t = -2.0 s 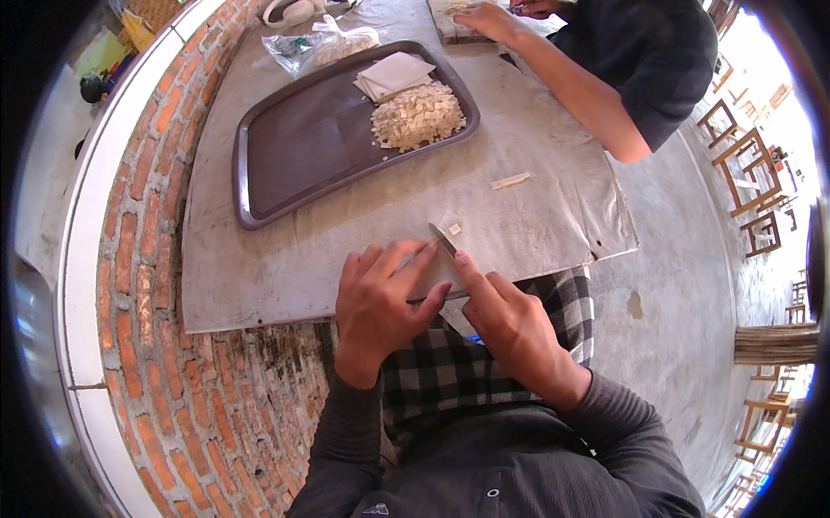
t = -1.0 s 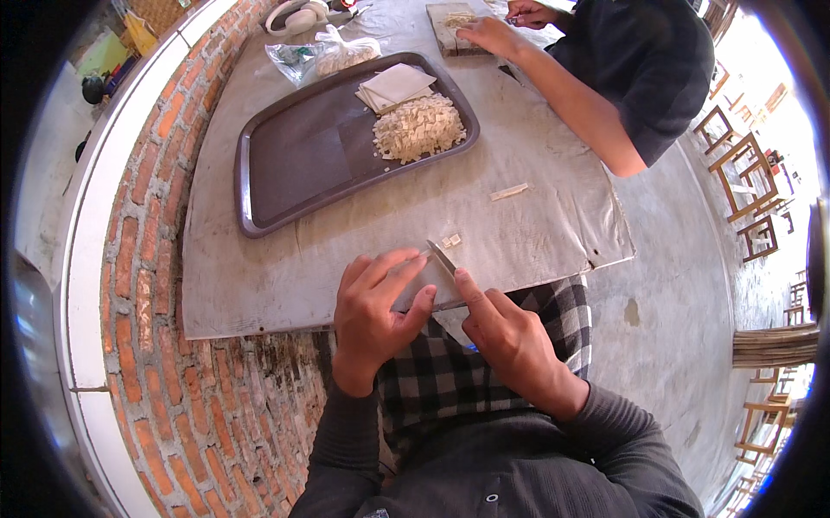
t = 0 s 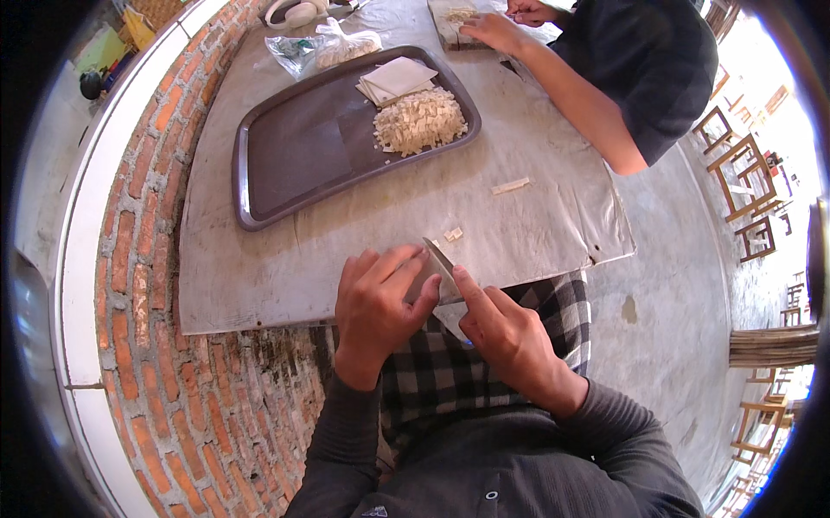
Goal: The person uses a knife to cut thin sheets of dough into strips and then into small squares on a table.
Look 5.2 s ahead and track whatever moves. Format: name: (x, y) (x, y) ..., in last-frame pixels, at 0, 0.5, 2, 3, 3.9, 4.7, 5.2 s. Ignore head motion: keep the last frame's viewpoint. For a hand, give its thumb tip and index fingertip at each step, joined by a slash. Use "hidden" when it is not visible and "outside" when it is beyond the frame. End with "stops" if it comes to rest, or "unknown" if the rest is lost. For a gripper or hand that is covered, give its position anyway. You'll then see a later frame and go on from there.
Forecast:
small knife blade without a handle: (441, 259) (438, 258) (436, 258) (486, 248) (455, 230) (458, 266) (456, 273)
small bunch of cut dough squares: (453, 234) (453, 234) (453, 234) (453, 234) (445, 239) (433, 247) (432, 246)
left hand: (433, 278)/(419, 256) (432, 276)/(419, 256) (423, 268)/(419, 259) (404, 263)/(398, 254) (430, 246)/(421, 235) (433, 267)/(415, 236) (435, 254)/(421, 236)
right hand: (471, 320)/(459, 267) (466, 322)/(458, 268) (462, 327)/(454, 266) (505, 311)/(510, 256) (493, 274)/(475, 227) (484, 285)/(473, 252) (476, 290)/(464, 259)

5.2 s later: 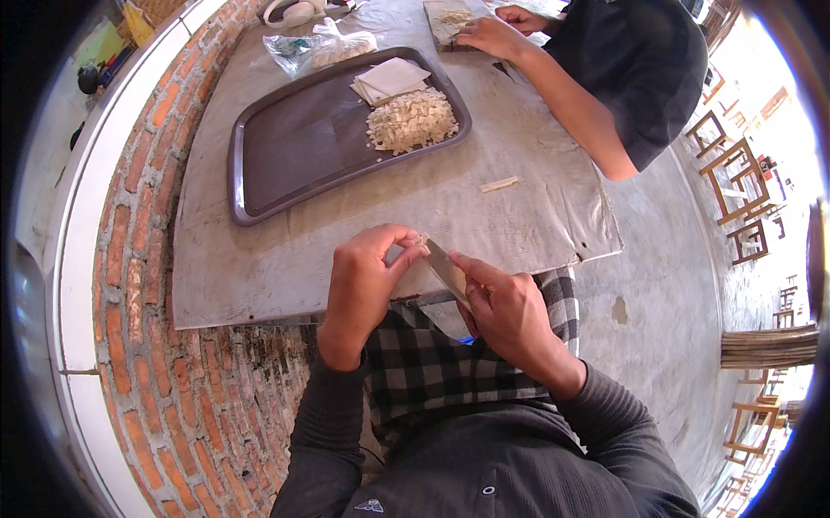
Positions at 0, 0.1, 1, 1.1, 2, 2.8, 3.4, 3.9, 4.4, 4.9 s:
small knife blade without a handle: (445, 269) (441, 272) (439, 267) (442, 264) (470, 170) (451, 222) (444, 252) (440, 271) (451, 190) (469, 134)
left hand: (424, 251)/(411, 233) (416, 245)/(408, 232) (395, 240)/(388, 225) (384, 238)/(377, 228) (401, 262)/(392, 248) (410, 259)/(395, 245) (402, 271)/(389, 258) (405, 256)/(396, 253) (372, 237)/(369, 250) (382, 239)/(377, 244)
right hand: (465, 286)/(453, 256) (461, 287)/(449, 259) (464, 285)/(454, 262) (469, 279)/(460, 257) (489, 177)/(478, 159) (480, 212)/(471, 205) (479, 259)/(470, 248) (466, 278)/(458, 267) (481, 178)/(465, 180) (478, 109)/(466, 88)

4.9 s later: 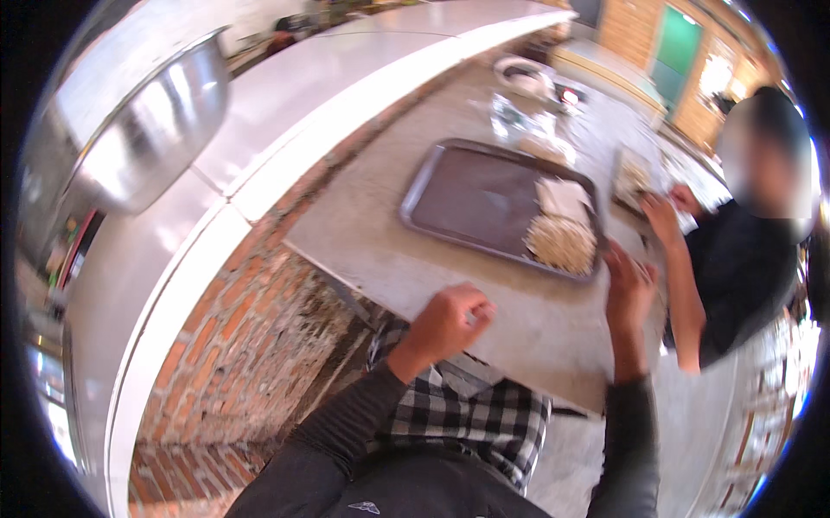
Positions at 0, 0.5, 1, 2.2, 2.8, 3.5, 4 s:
small knife blade without a handle: (591, 276) (621, 246) (574, 157) outside outside outside outside
left hand: (490, 310)/(482, 310) (491, 326)/(485, 327) (517, 329)/(518, 328) (82, 181)/(75, 169) (93, 83)/(115, 58) (131, 46)/(145, 43) (129, 36)/(154, 25)
right hand: (608, 262)/(610, 242) (623, 268)/(619, 270) (563, 188)/(567, 191) outside/(219, 26) outside/(177, 7) outside outside

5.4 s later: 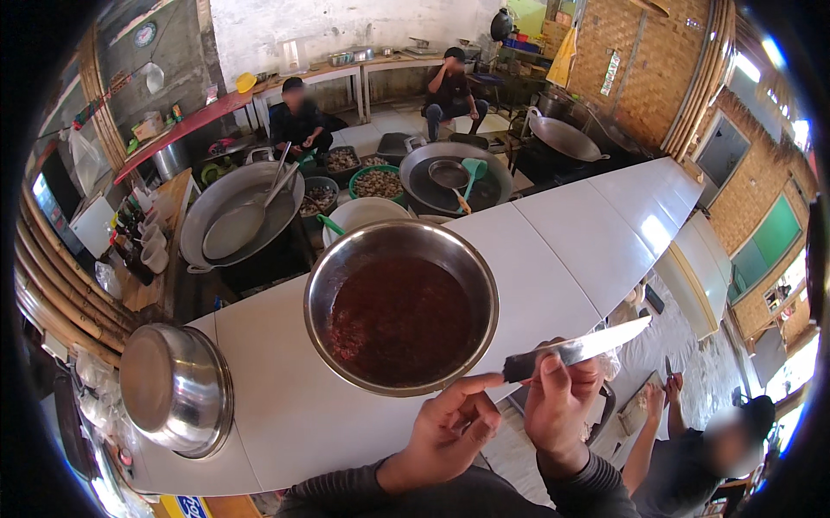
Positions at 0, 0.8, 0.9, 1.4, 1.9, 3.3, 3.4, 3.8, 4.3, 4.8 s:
small knife blade without a handle: (577, 348) (599, 425) (598, 436) (569, 475) (506, 505) (542, 465) (537, 466) (525, 467) (519, 451) (514, 436)
left hand: (496, 423)/(495, 379) (531, 434)/(529, 436) (546, 441)/(542, 444) (553, 453)/(550, 457) (492, 475)/(495, 474) (545, 453)/(542, 459) (549, 454)/(546, 460) (555, 454)/(552, 460) (523, 464)/(527, 460) (490, 462)/(498, 458)
right hand: (541, 362)/(545, 360) (560, 416)/(551, 409) (570, 425)/(554, 421) (567, 428)/(553, 425) (531, 449)/(518, 447) (516, 467)/(518, 472) (515, 468)/(517, 473) (514, 467)/(513, 471) (513, 457)/(514, 459) (510, 449)/(512, 447)

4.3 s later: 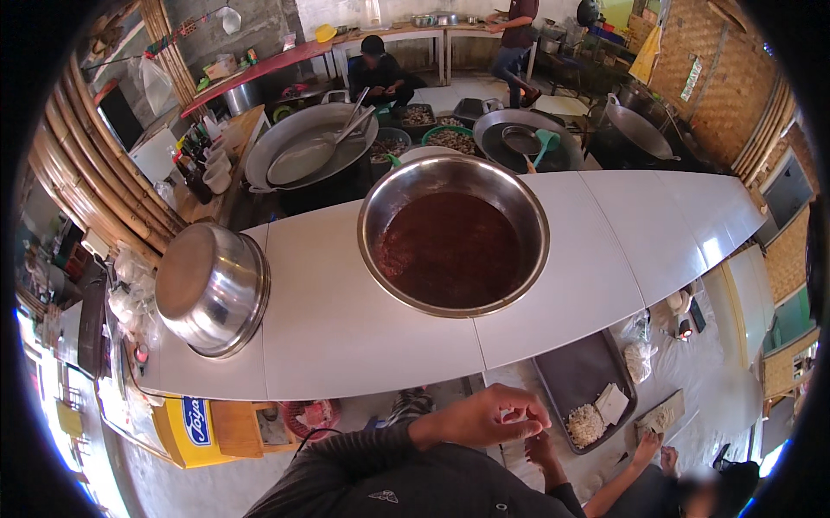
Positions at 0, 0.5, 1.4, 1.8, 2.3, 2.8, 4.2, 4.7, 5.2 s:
small knife blade without a handle: (537, 425) (538, 411) (533, 404) stops
left hand: (541, 428)/(546, 426) (510, 414)/(518, 414) (369, 301)/(367, 325) (378, 317)/(382, 333) (318, 345)/(315, 344) (357, 334)/(352, 331) (428, 365)/(446, 370) (442, 372)/(456, 375) (440, 384)/(448, 383)
right hand: (529, 436)/(529, 437) (529, 426)/(531, 425) (526, 423)/(524, 428) (510, 414)/(514, 410) (480, 392)/(482, 381) (518, 376)/(516, 374) outside (624, 249)/(619, 233) (607, 118)/(606, 119)

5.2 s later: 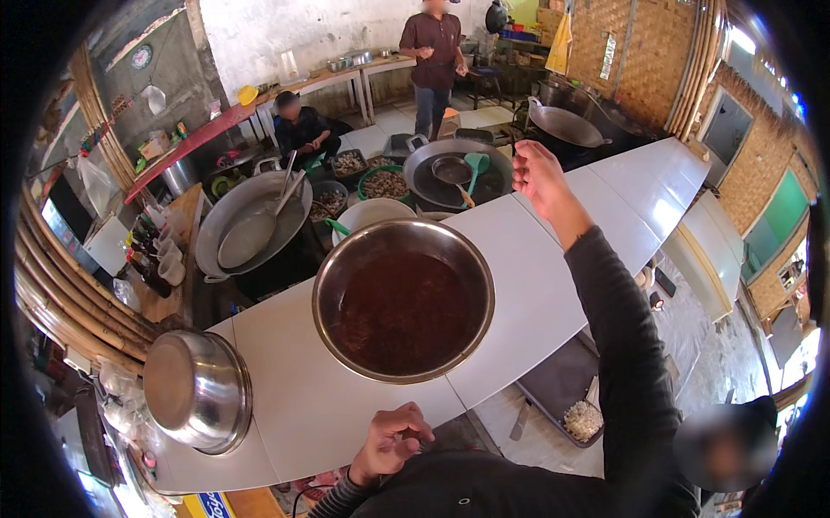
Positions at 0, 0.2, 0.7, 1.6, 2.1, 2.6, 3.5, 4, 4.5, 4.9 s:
small knife blade without a handle: (521, 420) (521, 420) (521, 420) (521, 420) (521, 420) (521, 420) (516, 419) (520, 403) (517, 398) (512, 397)
large steel chef's knife: (426, 62) (426, 62) (426, 62) (426, 62) (446, 102) (561, 174) (505, 489) (541, 470) (556, 472) (556, 477)
left hand: (418, 443)/(426, 437) (382, 457)/(402, 448) (294, 448)/(339, 442) (256, 441)/(296, 440) (254, 437)/(293, 439) (298, 470)/(348, 476) (502, 441)/(509, 434) (511, 423)/(509, 415) (520, 413)/(517, 407) (517, 409)/(513, 403)
right hand: (514, 147)/(514, 148) (497, 143)/(494, 145) (484, 162)/(481, 165) (488, 132)/(498, 117) (492, 140)/(495, 140) (564, 186)/(553, 196) (554, 510)/(559, 498) (557, 503)/(567, 495) (557, 510)/(561, 504) (545, 505)/(541, 504)

